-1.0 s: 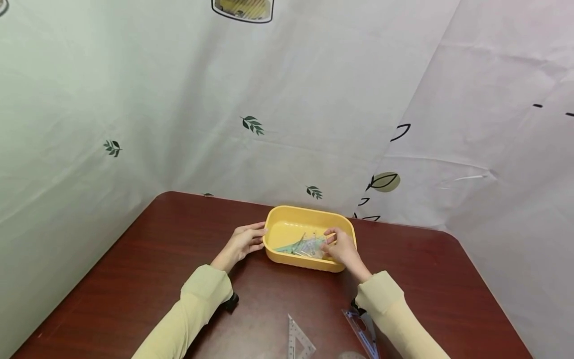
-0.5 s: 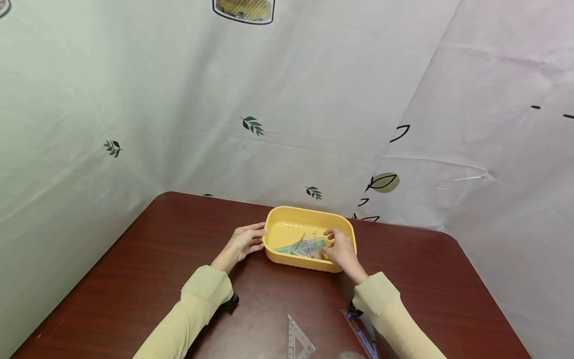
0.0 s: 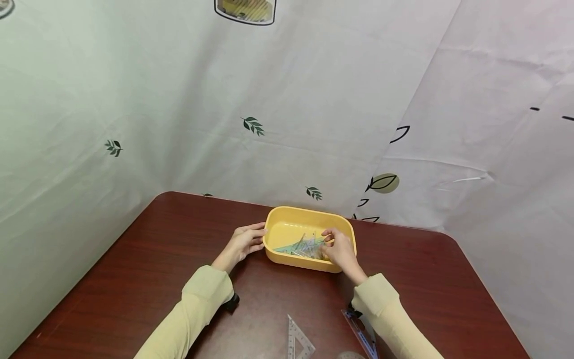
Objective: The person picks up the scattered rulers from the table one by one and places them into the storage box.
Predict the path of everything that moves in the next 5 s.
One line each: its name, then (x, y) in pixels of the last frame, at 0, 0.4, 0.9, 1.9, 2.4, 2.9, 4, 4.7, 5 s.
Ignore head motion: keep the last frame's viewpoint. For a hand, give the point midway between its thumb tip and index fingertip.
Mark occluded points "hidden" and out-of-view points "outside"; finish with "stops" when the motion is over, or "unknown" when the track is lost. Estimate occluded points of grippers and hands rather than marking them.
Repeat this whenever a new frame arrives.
clear triangular set square: (299, 342) (299, 342) (299, 342) (299, 342) (296, 341) (296, 342) (302, 340) (300, 333) (300, 323)
right hand: (318, 245) (315, 239) (308, 248) (287, 332) (285, 342) (286, 343) (293, 327) (291, 312) (295, 298)

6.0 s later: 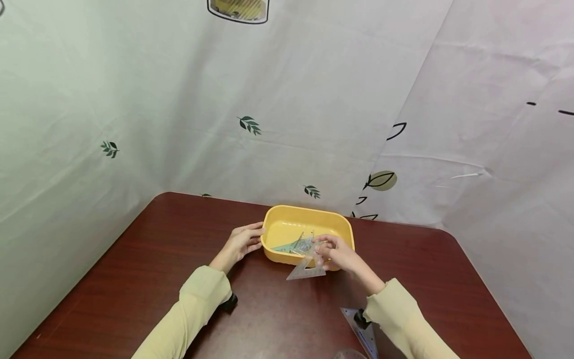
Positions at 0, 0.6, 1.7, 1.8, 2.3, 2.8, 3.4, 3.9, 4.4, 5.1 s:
clear triangular set square: (309, 265) (309, 245) stops
right hand: (310, 247) (315, 229) (314, 242) (314, 241) (315, 236) (324, 240) (338, 266) (350, 301) (353, 320) (359, 329)

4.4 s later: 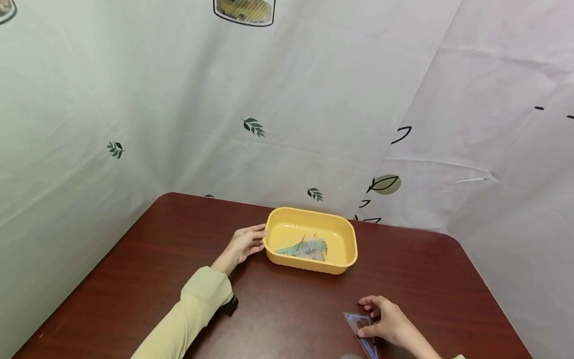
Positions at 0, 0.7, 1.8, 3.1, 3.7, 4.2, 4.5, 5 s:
blue-tinted triangular set square: (362, 331) (363, 329) (365, 328) (352, 295) (338, 258) (326, 242) (321, 238) (318, 243)
right hand: (356, 324) (362, 333) (363, 334) (344, 283) (332, 247) (320, 231) stops

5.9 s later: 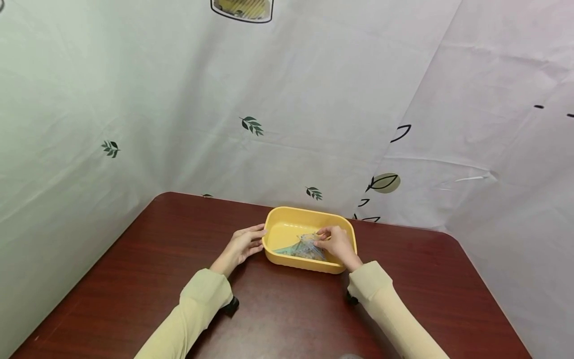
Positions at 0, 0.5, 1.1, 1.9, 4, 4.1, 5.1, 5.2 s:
right hand: (312, 241) (315, 235) (316, 242) (326, 282) outside outside (349, 341) (347, 333)

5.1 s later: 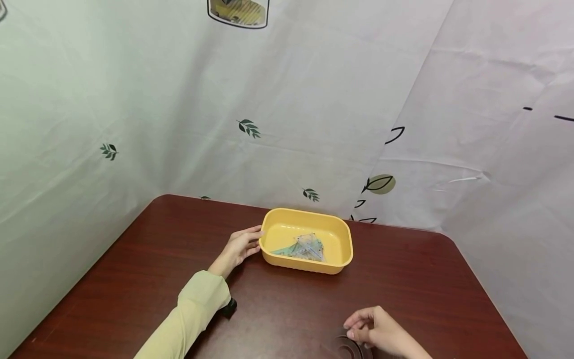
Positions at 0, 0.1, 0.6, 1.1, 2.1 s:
clear semicircular protractor: (345, 349) (345, 345) (342, 312) (330, 275) (308, 235)
right hand: (345, 339) (343, 332) (340, 300) (328, 263) (311, 230)

